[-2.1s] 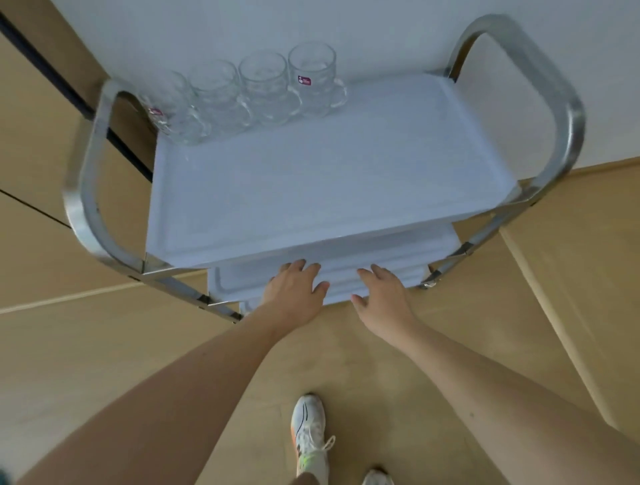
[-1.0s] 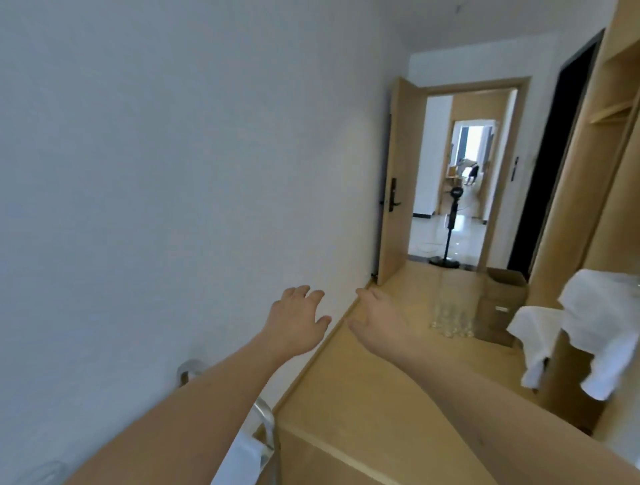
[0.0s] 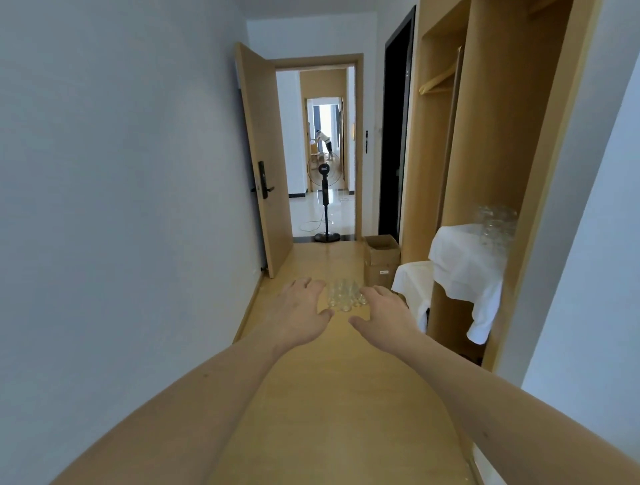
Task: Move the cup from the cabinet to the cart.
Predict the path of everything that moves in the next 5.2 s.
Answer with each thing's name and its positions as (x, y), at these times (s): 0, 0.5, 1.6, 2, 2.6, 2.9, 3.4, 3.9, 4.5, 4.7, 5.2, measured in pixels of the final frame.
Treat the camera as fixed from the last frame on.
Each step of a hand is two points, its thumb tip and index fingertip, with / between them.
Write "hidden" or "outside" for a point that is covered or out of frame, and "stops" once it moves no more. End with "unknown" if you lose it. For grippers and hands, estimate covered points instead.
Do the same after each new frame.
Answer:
left hand: (331, 307)/(322, 279) (344, 274)/(339, 255) (376, 232)/(378, 222) (411, 214)/(413, 206) (443, 210)/(449, 202) (454, 208)/(463, 201) (472, 208)/(484, 202) (517, 209)/(531, 203) (565, 224)/(580, 223) (570, 235)/(591, 231) (561, 239)/(579, 237)
right hand: (349, 316)/(360, 290) (355, 280)/(365, 263) (380, 236)/(393, 231) (419, 218)/(432, 211) (448, 217)/(464, 213) (458, 214)/(476, 210) (474, 215)/(491, 214) (528, 211)/(547, 212) (562, 236)/(589, 238) (562, 243)/(586, 247) (557, 245)/(585, 247)

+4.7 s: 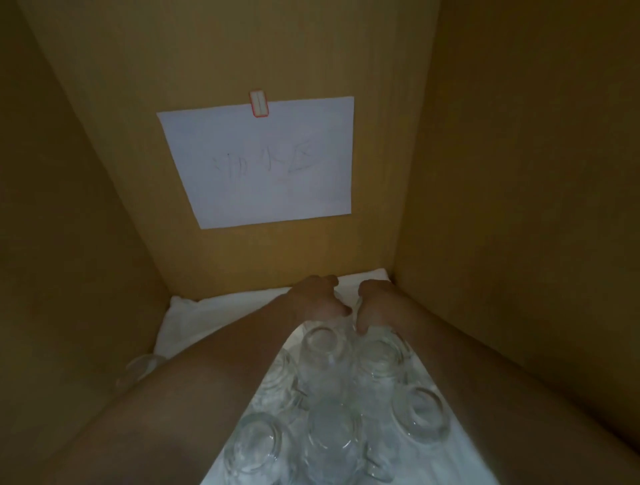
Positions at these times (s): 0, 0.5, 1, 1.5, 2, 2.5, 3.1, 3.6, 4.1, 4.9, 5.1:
clear glass mug with handle: (328, 308) (324, 313) (277, 227) (222, 228) (183, 312) (238, 482) hidden hidden hidden hidden hidden
clear glass mug with handle: (370, 310) (370, 318) (350, 251) (358, 234) (394, 351) outside hidden hidden hidden hidden hidden
left hand: (352, 309)/(335, 276) (346, 325)/(335, 296) (299, 240)/(270, 201) (203, 204)/(201, 214) (125, 316)/(171, 300) outside/(267, 462) unknown
right hand: (360, 331)/(365, 304) (355, 340)/(360, 305) (330, 255)/(365, 214) (372, 227)/(358, 217) (406, 417)/(404, 350) unknown

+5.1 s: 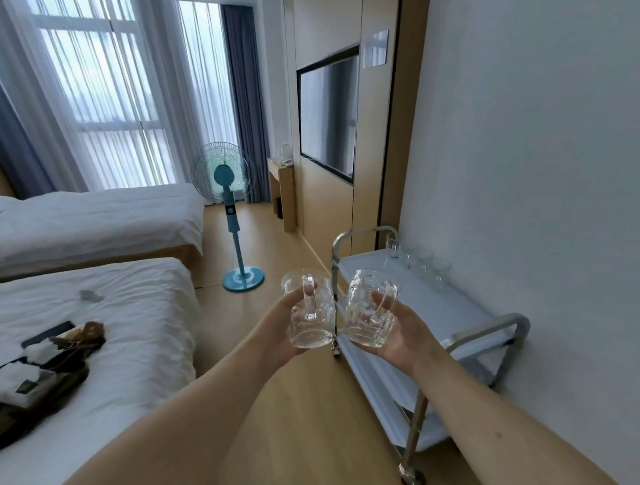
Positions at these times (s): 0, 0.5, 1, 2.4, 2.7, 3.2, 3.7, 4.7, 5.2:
clear glass mug with handle: (309, 309) (341, 250) (358, 230) (414, 258) (415, 267) (418, 269) (418, 275) (447, 288) (471, 295)
clear glass mug with handle: (369, 308) (388, 249) (388, 231) (445, 270) (452, 274) stops
left hand: (325, 291)/(331, 304) (351, 238)/(355, 252) (367, 222)/(370, 236) (424, 251)/(419, 261) (422, 266)/(422, 269) (421, 270)/(420, 269) (420, 274)/(421, 275) (435, 295)/(455, 283) (444, 285)/(459, 273)
right hand: (367, 301)/(357, 297) (383, 245)/(379, 249) (386, 232)/(388, 239) (442, 274)/(450, 285) (443, 284)/(464, 285) (441, 290)/(465, 284) (446, 295)/(464, 283) (435, 280)/(465, 283) (455, 292)/(493, 288)

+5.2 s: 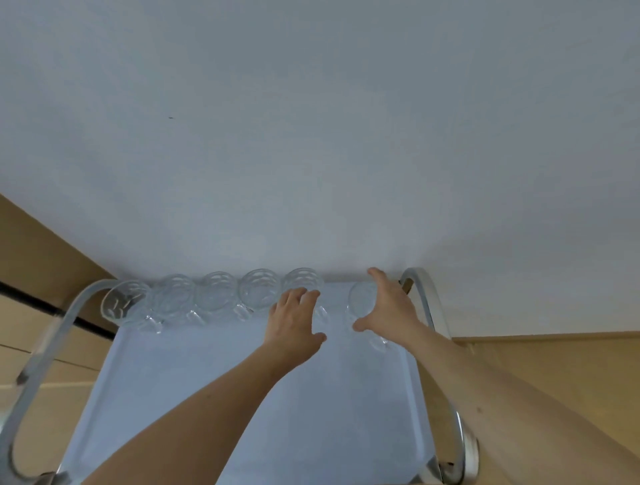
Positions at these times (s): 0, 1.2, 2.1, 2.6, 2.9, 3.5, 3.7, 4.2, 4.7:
clear glass mug with handle: (368, 308) (345, 289) hidden hidden hidden hidden hidden hidden hidden
left hand: (325, 330)/(315, 287) (301, 317)/(288, 277) (420, 351)/(420, 267) outside outside unknown
right hand: (352, 328)/(370, 268) (350, 310)/(355, 255) (463, 405)/(531, 318) outside unknown

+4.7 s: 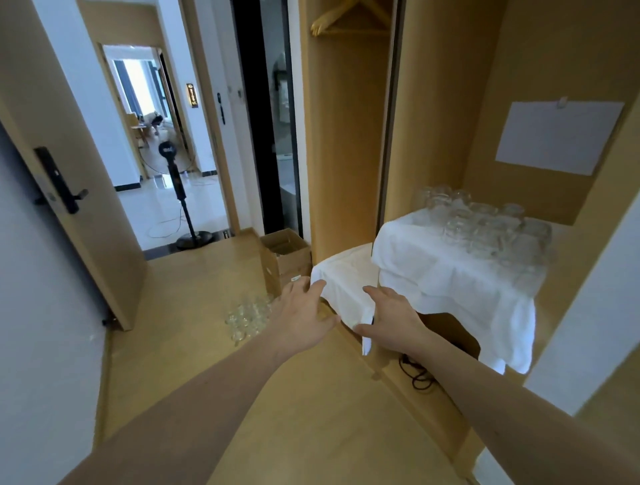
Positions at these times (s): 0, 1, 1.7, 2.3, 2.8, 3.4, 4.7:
tall clear glass tumbler: hidden (443, 194) (443, 194) (443, 194) (443, 195) (444, 198) (454, 148)
tall clear glass tumbler: hidden (461, 200) (461, 200) (461, 200) (460, 199) (459, 200) (503, 153)
left hand: (338, 314)/(323, 280) (392, 240)/(390, 222) (406, 205)/(411, 191) (441, 186)/(444, 177) (442, 201)/(451, 197) (442, 204)/(450, 201) (459, 151)/(469, 158)
right hand: (352, 324)/(365, 285) (397, 248)/(413, 233) (412, 219)/(436, 208) (447, 191)/(467, 183) (448, 205)/(455, 197) (448, 206)/(454, 201) (475, 157)/(512, 148)

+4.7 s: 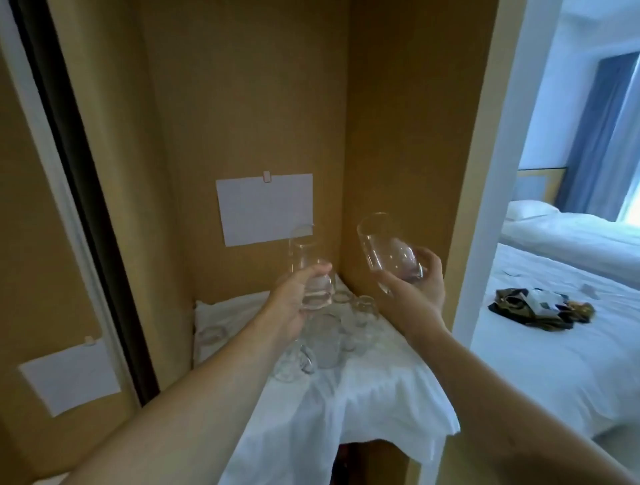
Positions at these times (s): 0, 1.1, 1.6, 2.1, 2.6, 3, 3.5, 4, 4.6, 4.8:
tall clear glass tumbler: (311, 266) outside outside outside outside outside outside outside outside outside
tall clear glass tumbler: (388, 252) outside outside outside outside outside outside outside outside outside
left hand: (336, 269)/(326, 270) outside outside outside outside outside outside outside outside outside
right hand: (372, 270)/(412, 245) outside outside outside outside outside outside outside outside outside

